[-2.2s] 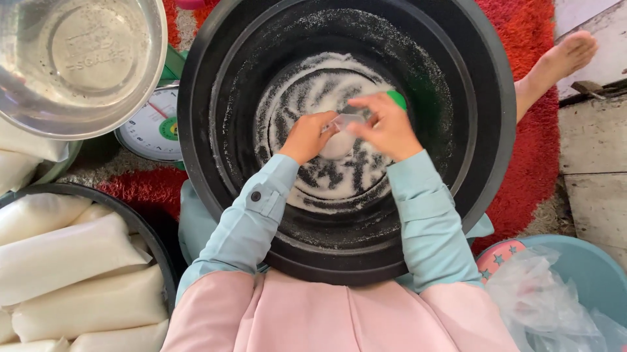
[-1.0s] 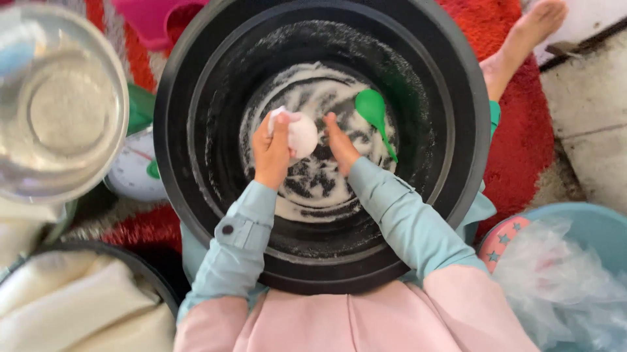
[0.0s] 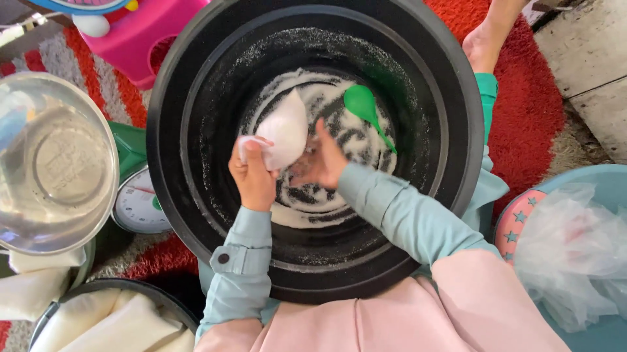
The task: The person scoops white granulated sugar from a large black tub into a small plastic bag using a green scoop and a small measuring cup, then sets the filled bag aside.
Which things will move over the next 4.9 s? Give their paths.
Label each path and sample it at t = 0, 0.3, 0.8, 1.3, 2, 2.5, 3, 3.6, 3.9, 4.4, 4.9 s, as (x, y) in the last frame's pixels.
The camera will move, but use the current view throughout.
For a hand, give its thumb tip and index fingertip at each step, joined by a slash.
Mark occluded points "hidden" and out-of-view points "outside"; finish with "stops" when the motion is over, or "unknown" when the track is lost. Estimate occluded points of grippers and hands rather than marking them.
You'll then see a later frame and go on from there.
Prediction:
clear plastic sugar bag: (282, 132) (308, 117) (334, 102) (337, 99) (340, 101) (335, 101) (331, 110) (330, 111) stops
left hand: (244, 140)/(269, 147) (272, 144)/(292, 148) (284, 140)/(289, 138) (278, 143)/(281, 125) (280, 150)/(289, 138) (275, 142)/(279, 133) (272, 137)/(278, 147) (274, 140)/(269, 155) stops
right hand: (321, 115)/(301, 137) (344, 92)/(313, 99) (377, 72)/(346, 78) (379, 76)/(354, 70) (379, 78)/(354, 73) (374, 82)/(353, 76) (360, 87)/(350, 83) (360, 91)/(344, 81) stops

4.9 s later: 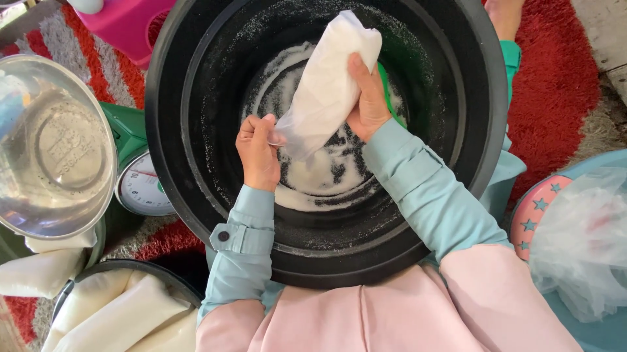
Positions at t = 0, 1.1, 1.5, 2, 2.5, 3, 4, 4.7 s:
right hand: (356, 60)/(345, 48) (354, 61)/(345, 50) (356, 64)/(347, 49) (351, 63)/(347, 42) (355, 55)/(351, 39) (355, 52)/(345, 43) (350, 49)/(346, 42) (350, 46)/(345, 39)

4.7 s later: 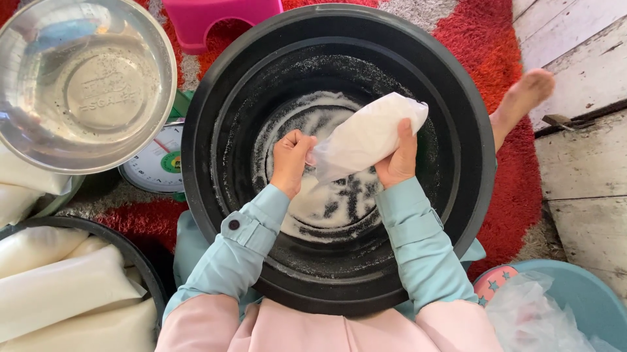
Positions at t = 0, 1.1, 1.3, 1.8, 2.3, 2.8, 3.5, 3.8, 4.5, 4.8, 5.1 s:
right hand: (407, 117)/(400, 110) (410, 119)/(402, 111) (411, 121)/(403, 110) (411, 123)/(403, 111) (410, 123)/(403, 112) (410, 121)/(402, 111) (412, 124)/(403, 111) (411, 124)/(403, 110) (413, 124)/(402, 110) stops

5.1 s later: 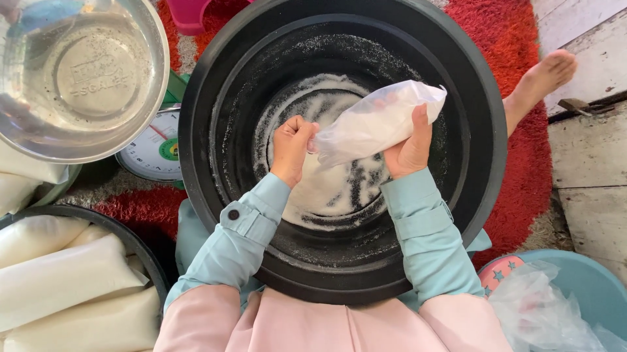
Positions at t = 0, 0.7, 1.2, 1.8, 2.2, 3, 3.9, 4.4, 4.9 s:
left hand: (318, 125)/(309, 139) (316, 125)/(309, 139) (317, 127)/(308, 139) (317, 126)/(308, 140) (316, 126)/(307, 140) (316, 126)/(307, 140) (320, 127)/(313, 134) (315, 128)/(308, 120) (313, 127)/(309, 120)

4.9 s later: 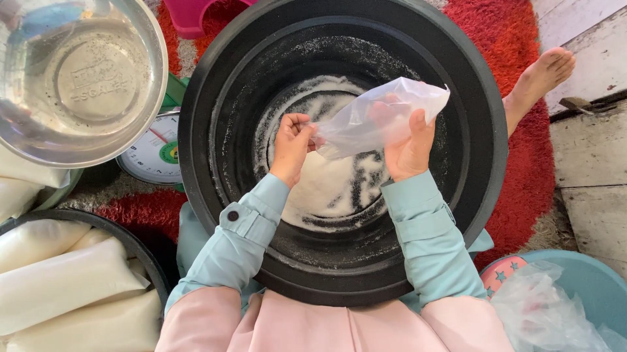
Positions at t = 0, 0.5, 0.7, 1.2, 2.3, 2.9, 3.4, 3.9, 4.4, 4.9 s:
right hand: (418, 114)/(423, 86) (420, 114)/(424, 84) (425, 116)/(423, 85) (430, 117)/(425, 84) (433, 116)/(426, 83) (434, 114)/(427, 84) (434, 115)/(426, 84) (455, 111)/(427, 83) (448, 105)/(433, 92) (451, 99)/(436, 94)

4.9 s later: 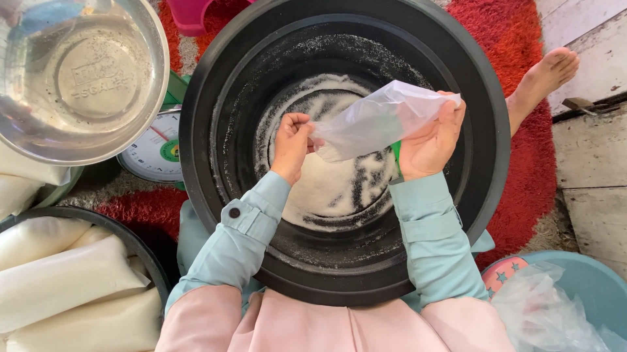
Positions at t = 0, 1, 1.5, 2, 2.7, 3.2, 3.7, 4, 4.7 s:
clear plastic sugar bag: (384, 119) (380, 111) (379, 106) (381, 107) (381, 104) (389, 114) (380, 120) (381, 126) (381, 127)
left hand: (309, 126)/(307, 119) (306, 124)/(306, 111) (305, 117)/(309, 109) (309, 121)/(309, 108) (322, 127)/(320, 111) (325, 124)/(330, 115) (315, 106)/(324, 100) (322, 117)/(320, 101) (329, 120)/(309, 90)
right hand: (456, 99)/(441, 94) (446, 96)/(442, 109) (438, 95)/(435, 102) (441, 93)/(436, 97) (441, 94)/(440, 96) (464, 100)/(453, 90) (435, 92)/(443, 96) (442, 95)/(442, 99) (441, 93)/(439, 100)

